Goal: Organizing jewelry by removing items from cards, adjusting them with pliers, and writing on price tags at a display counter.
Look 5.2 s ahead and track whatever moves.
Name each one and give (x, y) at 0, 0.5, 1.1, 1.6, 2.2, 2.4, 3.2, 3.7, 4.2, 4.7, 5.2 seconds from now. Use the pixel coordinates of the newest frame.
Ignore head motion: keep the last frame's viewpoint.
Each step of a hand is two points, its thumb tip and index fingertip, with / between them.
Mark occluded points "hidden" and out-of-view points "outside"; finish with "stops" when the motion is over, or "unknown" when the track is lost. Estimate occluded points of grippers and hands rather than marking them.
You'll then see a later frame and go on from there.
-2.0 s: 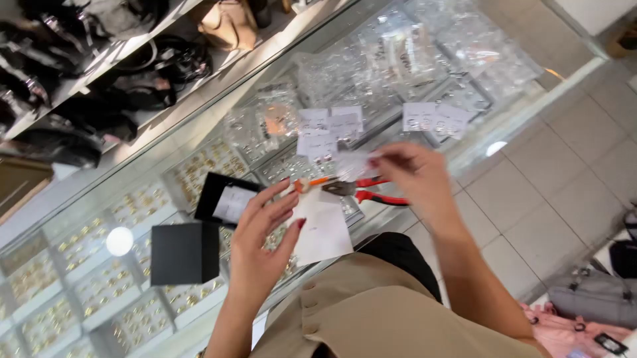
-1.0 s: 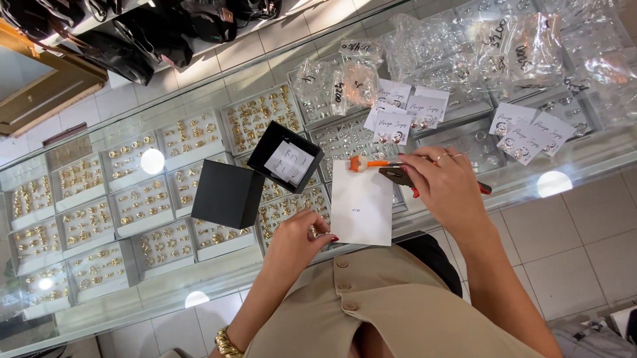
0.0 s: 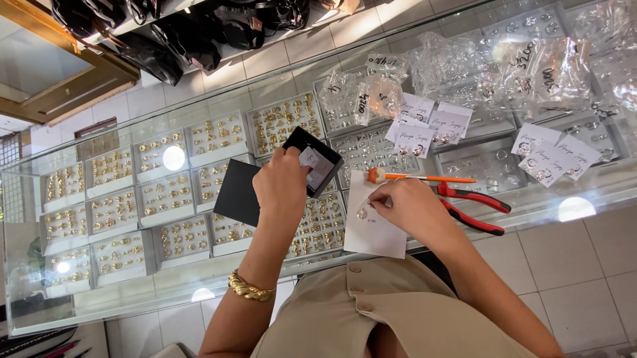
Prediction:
white earring card: (315, 167) (336, 168) (356, 186) (364, 174) (378, 181) (380, 181) (419, 229) (438, 235) (428, 215) (404, 207) (393, 218)
small silver earring: (372, 203) (371, 204) (376, 201) (388, 194) (378, 196) (379, 193) (407, 216) (415, 225) (407, 224) (387, 205) (370, 223)
left hand: (305, 170)/(293, 156) (319, 174)/(320, 172) (377, 201)/(385, 193) (354, 186)/(342, 154) (366, 192)/(364, 174) (365, 199)/(365, 182) (401, 252)/(413, 240) (405, 304)/(372, 175) (404, 242)/(402, 224) (378, 211)/(383, 211) (361, 220)/(361, 225)
right hand: (377, 207)/(374, 205) (374, 208)/(378, 202) (376, 205)/(376, 199) (390, 199)/(391, 196) (397, 193)/(387, 198) (395, 189)/(389, 195) (422, 217)/(433, 227) (443, 222)/(444, 234) (414, 221)/(411, 198) (397, 219)/(395, 197) (446, 217)/(454, 187)

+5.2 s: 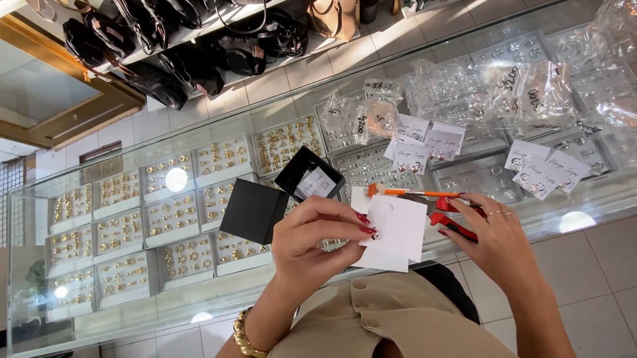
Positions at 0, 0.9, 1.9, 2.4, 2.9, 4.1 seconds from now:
red-handled pliers: (446, 212) (513, 247) (485, 272) (486, 275) (488, 274) (428, 229)
white earring card: (396, 229) (395, 263) (398, 285) (398, 292) (398, 293) (391, 264)
small silver earring: (375, 234) (380, 270) (389, 304) (389, 307) (389, 308) (381, 277)
left hand: (366, 231)/(366, 235) (363, 275)/(365, 276) (371, 323)/(373, 313) (374, 323)/(371, 317) (369, 322)/(372, 316) (363, 290)/(363, 283)
right hand: (447, 231)/(453, 200) (498, 257)/(524, 242) (487, 284)/(507, 255) (486, 280)/(511, 261) (485, 277)/(515, 260) (429, 238)/(438, 232)

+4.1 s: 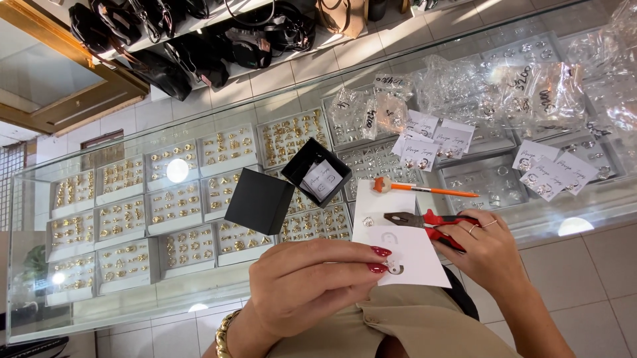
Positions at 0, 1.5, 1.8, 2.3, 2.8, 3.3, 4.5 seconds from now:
red-handled pliers: (436, 226) (456, 227) stops
white earring card: (406, 256) (416, 269) (419, 271) (399, 223) (345, 188) (356, 189) (370, 208)
small silver earring: (395, 267) (412, 279) (411, 281) (390, 239) (355, 193) (355, 200) hidden
small silver earring: (367, 222) (367, 222) (367, 222) (369, 222) (371, 222) (366, 213) (386, 208)
left hand: (376, 280)/(377, 273) (384, 303)/(399, 292) (385, 305)/(398, 295) (382, 260)/(376, 197) (345, 196)/(322, 162) (370, 237)/(355, 186) (363, 220)/(352, 181)
right hand: (434, 236)/(444, 230) (424, 315)/(425, 280) (423, 324)/(422, 281) (419, 222)/(415, 210) (381, 223)/(379, 217) (373, 222)/(372, 216) (395, 209)/(395, 210)

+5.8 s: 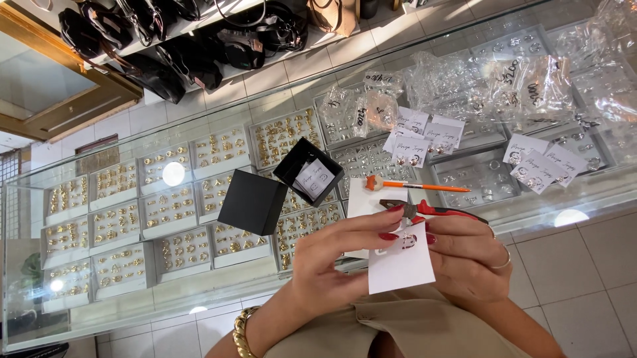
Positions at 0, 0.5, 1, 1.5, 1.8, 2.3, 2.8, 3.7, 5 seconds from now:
red-handled pliers: (430, 212) (430, 212) (419, 216) (463, 204) (468, 192) (505, 241) (488, 278) (489, 280) (441, 210)
white earring card: (400, 259) (377, 235) (358, 262) (360, 286) (359, 291) (353, 306) (356, 324) (357, 324) (355, 215)
small silver earring: (408, 241) (388, 243) (365, 245) (370, 268) (365, 266) (354, 274) (356, 290) (355, 296) hidden
left hand: (393, 267)/(390, 244) (390, 245)/(388, 225) (353, 258)/(353, 251) (359, 279)/(354, 278) (348, 286)/(359, 275) (323, 289)/(346, 279) (335, 316)/(342, 305) (334, 333)/(349, 305) (346, 216)/(339, 208)
right hand: (423, 257)/(426, 254) (398, 236)/(397, 236) (418, 241)/(418, 206) (474, 210)/(472, 189) (475, 228)/(454, 195) (492, 256)/(518, 245) (480, 298)/(509, 270) (486, 294)/(515, 272) (443, 222)/(455, 220)

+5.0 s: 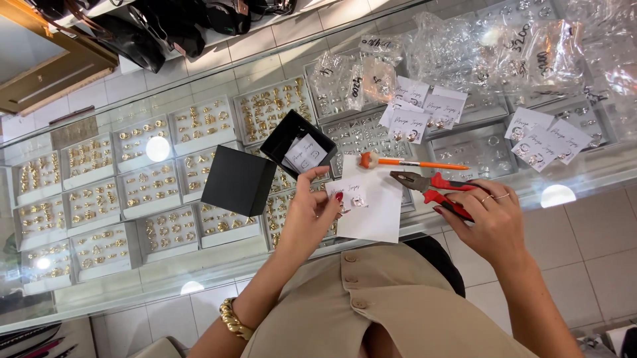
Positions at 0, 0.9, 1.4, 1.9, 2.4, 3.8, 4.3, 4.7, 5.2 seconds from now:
white earring card: (347, 196) (357, 177) (356, 177) (356, 175) (351, 170) (363, 179) (367, 180) (369, 181) (375, 183)
left hand: (338, 197)/(330, 188) (359, 217)/(356, 177) (360, 217)/(357, 174) (360, 218)/(356, 173) (362, 224)/(352, 169) (380, 205)/(370, 171) (382, 209)/(375, 173) (384, 208)/(379, 175) (389, 210)/(383, 176)
right hand: (440, 202)/(452, 200) (369, 209)/(368, 202) (367, 206)/(369, 210) (372, 213)/(373, 212) (374, 211)/(374, 208) (401, 196)/(401, 190) (399, 192)/(403, 187) (396, 194)/(405, 186) (427, 168)/(440, 156)

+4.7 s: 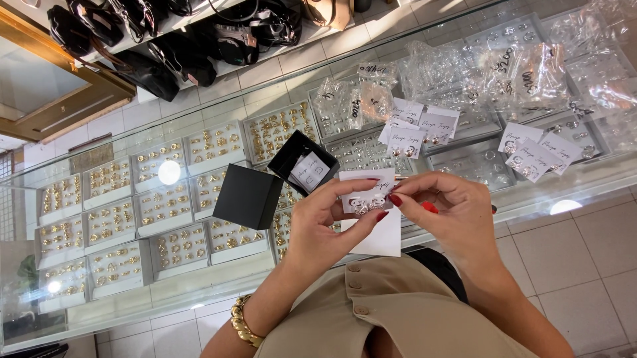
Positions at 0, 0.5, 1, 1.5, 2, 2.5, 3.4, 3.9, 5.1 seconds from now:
white earring card: (367, 191) (372, 192) (368, 189) (488, 168) (537, 156) (519, 161) (516, 165) stops
clear plastic bag marked 3200: (500, 69) (500, 69) (500, 69) (500, 69) (500, 69) (500, 69) (478, 73) (458, 86) (352, 212)
clear plastic bag marked 3000: (539, 75) (539, 75) (539, 75) (539, 75) (539, 75) (539, 75) (534, 73) (535, 69) (526, 85)
left hand: (379, 211)/(373, 181) (383, 213)/(377, 182) (384, 208)/(376, 177) (378, 211)/(378, 205) (296, 170)/(291, 157) (365, 119)/(380, 108) (471, 62)/(478, 64) (458, 68)/(456, 67) (340, 192)/(343, 188)
right hand: (391, 201)/(399, 193) (417, 175)/(429, 164) (398, 215)/(416, 158) (502, 174)/(510, 163) (528, 164)/(562, 146) (526, 147)/(529, 142) (529, 107)/(541, 87) (528, 110)/(537, 93) (381, 245)/(383, 210)

